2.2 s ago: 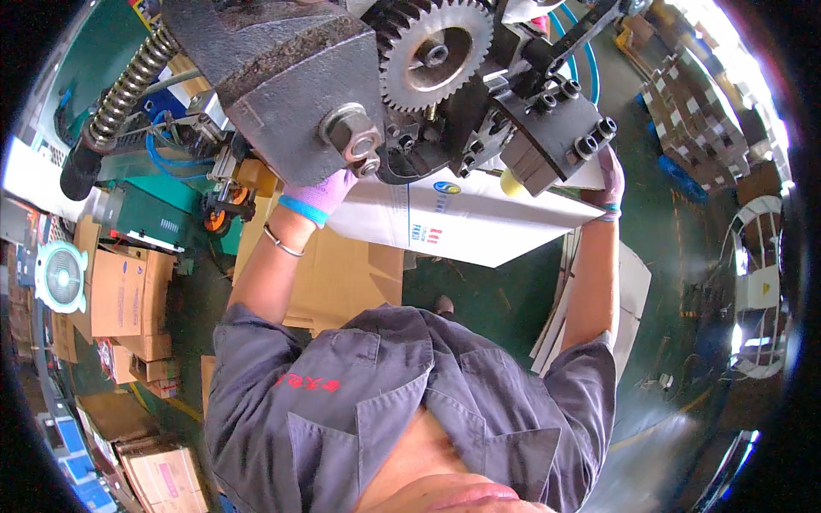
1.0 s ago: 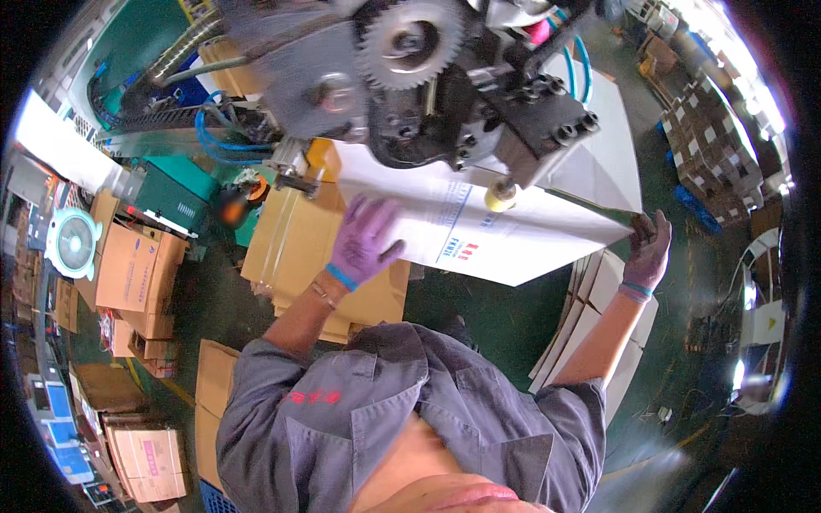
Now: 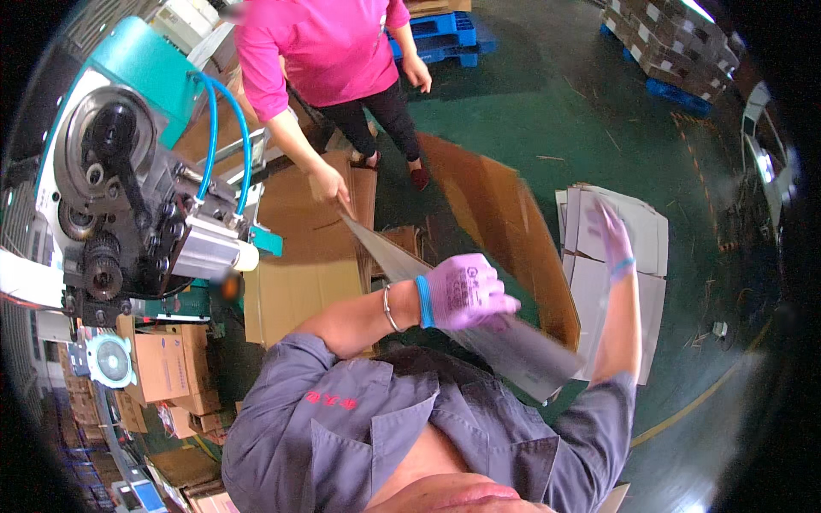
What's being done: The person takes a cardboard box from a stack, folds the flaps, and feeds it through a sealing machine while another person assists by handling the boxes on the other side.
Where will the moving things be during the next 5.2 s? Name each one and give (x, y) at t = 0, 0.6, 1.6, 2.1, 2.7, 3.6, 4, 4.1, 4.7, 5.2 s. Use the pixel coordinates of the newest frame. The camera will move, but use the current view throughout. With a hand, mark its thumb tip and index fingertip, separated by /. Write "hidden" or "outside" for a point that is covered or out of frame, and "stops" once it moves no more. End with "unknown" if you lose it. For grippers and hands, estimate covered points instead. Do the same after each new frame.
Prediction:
white printed cardboard box: (494, 289) (437, 223) (329, 337) (309, 299) (351, 224) (335, 260) (325, 261) (317, 262) (314, 267) (364, 237)
left hand: (500, 329)/(515, 310) (468, 203)/(461, 165) (298, 360)/(295, 343) (282, 316)/(277, 296) (250, 265)/(237, 251) (246, 253)/(240, 231) (245, 243)/(233, 219) (244, 242)/(223, 218) (251, 243)/(242, 224) (277, 281)/(259, 269)
right hand: (598, 214)/(591, 205) (523, 175)/(526, 156) (343, 325)/(354, 328) (333, 295)/(336, 278) (446, 162)/(413, 177) (433, 154)/(434, 133) (421, 165)/(423, 139) (412, 190)/(405, 160) (404, 184)/(400, 160) (515, 224)/(518, 198)

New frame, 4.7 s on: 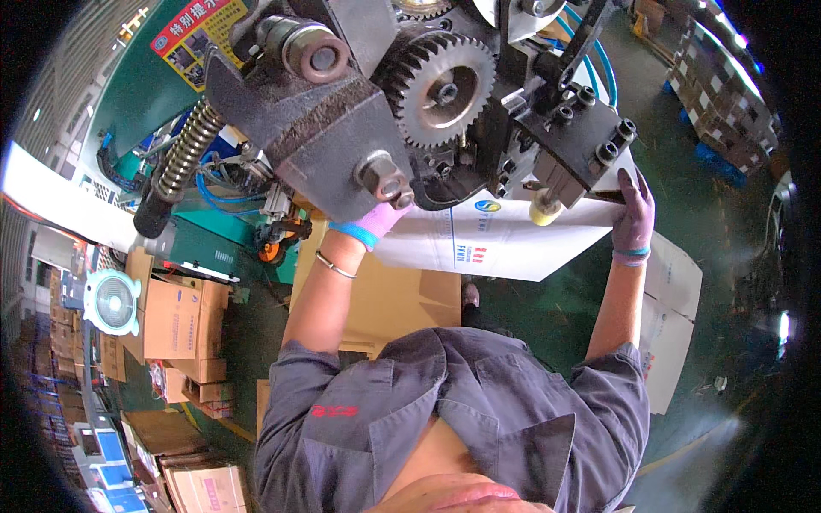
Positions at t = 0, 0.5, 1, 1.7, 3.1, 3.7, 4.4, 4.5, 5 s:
white printed cardboard box: (488, 237) (528, 220) (613, 261) (674, 322) stops
white printed cardboard box: (385, 295) (385, 295) (385, 295) (394, 257) (444, 304) (466, 256) (529, 235) (529, 236) (484, 232)
left hand: (414, 193)/(405, 168) (400, 249)/(380, 231) (527, 285)/(507, 269) (450, 337)/(434, 346) (413, 304)/(405, 292) (428, 270)/(420, 226) (388, 193)/(381, 169) (389, 192)/(382, 168) (377, 187)/(373, 166)
right hand: (624, 181)/(621, 161) (665, 236)/(659, 218) (730, 303)/(722, 293) (580, 380)/(576, 376) (520, 325)/(514, 306) (571, 268)/(562, 256) (617, 137)/(599, 125) (622, 142)/(605, 129) (610, 164)/(602, 146)

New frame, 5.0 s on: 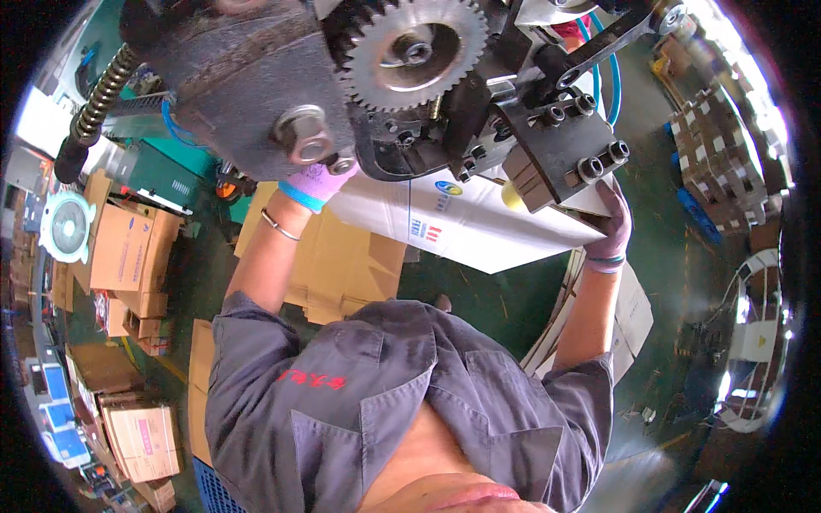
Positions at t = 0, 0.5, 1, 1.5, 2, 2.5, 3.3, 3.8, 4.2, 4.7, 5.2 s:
white printed cardboard box: (455, 221) (453, 217) (446, 220) (487, 211) (548, 261) (608, 297) (585, 220) (449, 314) (423, 300) (482, 211) (538, 238)
left hand: (351, 150)/(353, 127) (366, 152)/(368, 125) (373, 153)/(370, 121) (343, 186)/(331, 168) (563, 241)/(554, 225) (588, 353)/(599, 341) (551, 190)/(550, 188) (404, 328)/(396, 308) (386, 305)/(410, 284) (399, 175)/(393, 138) (350, 176)/(339, 136)
right hand: (603, 187)/(599, 166) (591, 214)/(596, 183) (596, 202)/(599, 180) (621, 224)/(631, 201) (587, 349)/(583, 337) (644, 237)/(637, 232) (577, 287)/(590, 271) (514, 271)/(504, 273) (452, 310)/(455, 275) (615, 215)/(603, 197) (589, 148)/(594, 128)

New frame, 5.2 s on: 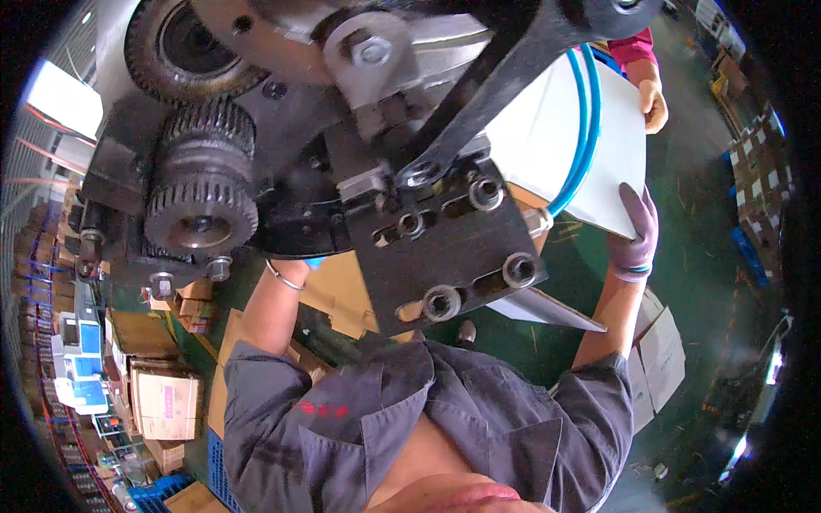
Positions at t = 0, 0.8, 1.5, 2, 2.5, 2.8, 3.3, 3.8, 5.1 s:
white printed cardboard box: (539, 301) (449, 266) (441, 265) (484, 274) (618, 367) (649, 402) (620, 414) stops
white printed cardboard box: (340, 292) (340, 292) (340, 292) (340, 292) (340, 292) (340, 292) (365, 252) (340, 253) (307, 275)
left hand: (349, 220)/(339, 181) (370, 188)/(371, 161) (373, 178)/(379, 150) (375, 239)/(352, 209) (476, 297)/(460, 273) (571, 404)/(596, 377) (397, 318)/(378, 329) (393, 330)/(381, 335) (343, 322)/(348, 327)
right hand: (616, 202)/(622, 180) (628, 252)/(636, 224) (613, 259)/(618, 235) (664, 330)/(667, 302) (682, 423)/(677, 409) (665, 443)/(679, 440) (526, 412)/(530, 401) (514, 386)/(517, 377) (429, 332)/(425, 308)

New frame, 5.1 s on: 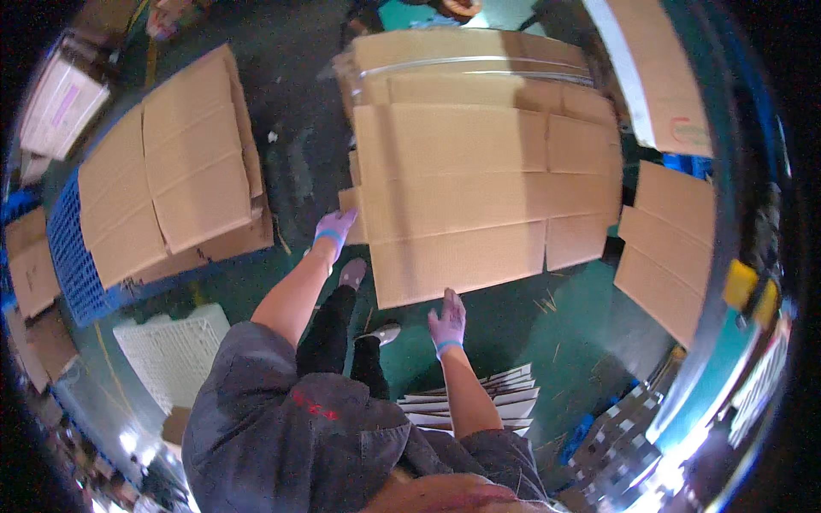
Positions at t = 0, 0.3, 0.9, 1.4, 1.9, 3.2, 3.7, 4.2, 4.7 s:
white printed cardboard box: (468, 199) (551, 265) (573, 491) (587, 484) (629, 496) (633, 445) (637, 463) (627, 478) (618, 471)
left hand: (355, 211)/(349, 216) (436, 280)/(421, 270) (614, 386)/(581, 360) (630, 363)/(646, 343) (599, 409)/(659, 390) (687, 336)/(711, 333) (687, 348)/(711, 325) (631, 389)/(668, 379) (600, 316)/(595, 296)
right hand: (430, 313)/(449, 289) (444, 363)/(472, 346) (505, 443)/(523, 430) (510, 436)/(528, 426) (574, 470)/(580, 450) (643, 474)/(649, 454) (625, 475)/(638, 473) (611, 495)/(617, 485) (580, 493)/(585, 481)

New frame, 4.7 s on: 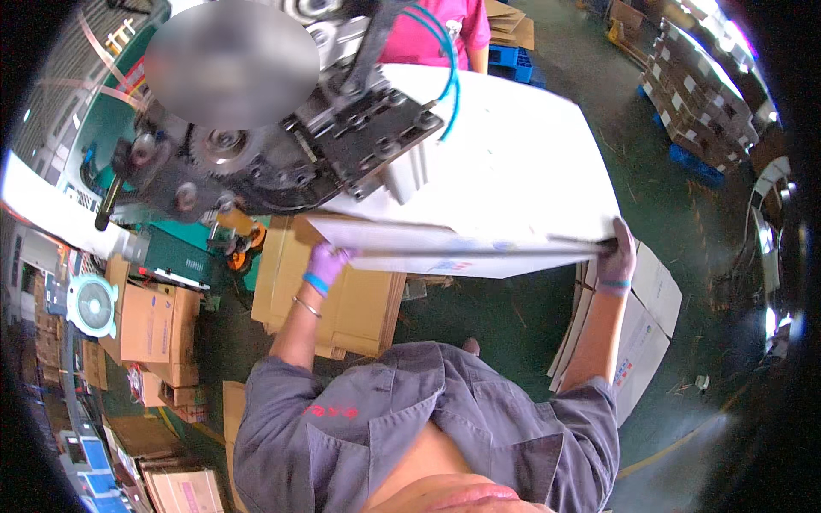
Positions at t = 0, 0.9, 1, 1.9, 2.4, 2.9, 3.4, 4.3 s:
white printed cardboard box: (468, 224) (571, 276) (554, 267) (460, 292) (409, 325) (415, 220) (471, 228) (398, 240)
left hand: (355, 249)/(349, 249) (560, 316)/(564, 306) (548, 315)/(563, 292) (370, 315)/(366, 293) (379, 344)/(398, 326) (354, 224)/(342, 197) (308, 231)/(300, 204) (316, 206)/(316, 182)
right hand: (619, 221)/(608, 213) (590, 210)/(593, 198) (596, 196)/(596, 192) (595, 235)/(567, 237) (424, 307)/(416, 293) (540, 229)/(537, 209) (520, 113)/(508, 106) (556, 149)/(547, 135)

